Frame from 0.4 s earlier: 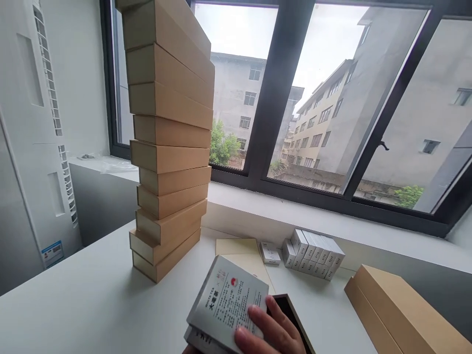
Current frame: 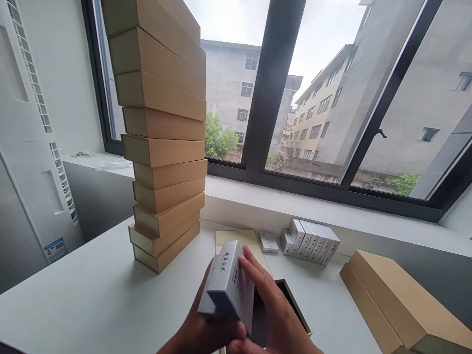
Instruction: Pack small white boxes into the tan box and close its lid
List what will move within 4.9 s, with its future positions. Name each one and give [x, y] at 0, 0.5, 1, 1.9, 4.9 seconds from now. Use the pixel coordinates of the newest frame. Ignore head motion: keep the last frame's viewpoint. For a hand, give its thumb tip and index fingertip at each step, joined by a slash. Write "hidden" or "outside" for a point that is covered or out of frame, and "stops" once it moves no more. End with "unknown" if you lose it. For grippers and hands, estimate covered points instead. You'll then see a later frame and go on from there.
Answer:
pair of small white boxes: [230, 287] [255, 289] [242, 288] [274, 302] [233, 314]
small white box: hidden hidden [285, 304] [281, 339] [296, 283]
left hand: [237, 322]/[232, 264] [272, 339]/[247, 232] [247, 295]/[253, 258] outside/[276, 271] [228, 318]/[232, 304]
right hand: [235, 348]/[240, 265] [242, 308]/[247, 268] [258, 322]/[254, 302] [239, 343]/[246, 298] [301, 280]/[302, 275]

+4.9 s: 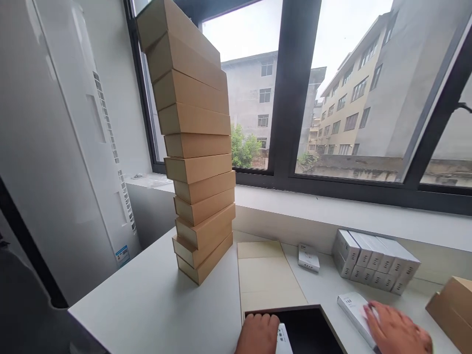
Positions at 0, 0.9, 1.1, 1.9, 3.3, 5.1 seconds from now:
tan box with hinged lid: [295, 329] [295, 329] [295, 329] [295, 329] [295, 329] [289, 306]
pair of small white boxes: [280, 341] outside outside [279, 350] [285, 350] hidden
small white box: [358, 315] [363, 322] stops
small white box: [308, 259] [320, 252] [438, 298] [354, 307] hidden hidden
left hand: [274, 345]/[277, 328] outside/[281, 337] outside/[280, 339] outside/[283, 329] outside/[282, 338] [247, 305]/[239, 316]
right hand: [365, 312]/[366, 304] [323, 266]/[330, 255] [382, 301]/[393, 280] [354, 308]/[354, 278] outside/[297, 350] [323, 273]/[321, 266]

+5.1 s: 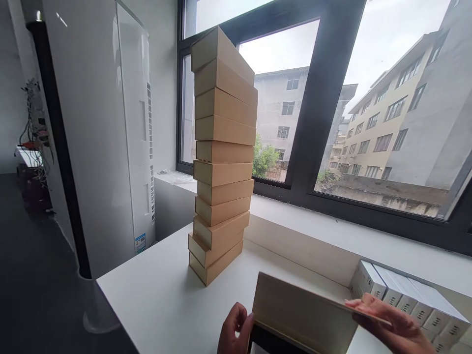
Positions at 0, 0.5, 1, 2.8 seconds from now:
tan box with hinged lid: [299, 329] [284, 353] outside outside
left hand: [252, 317]/[242, 327] [229, 308]/[242, 320] [229, 312]/[246, 301] outside/[236, 320]

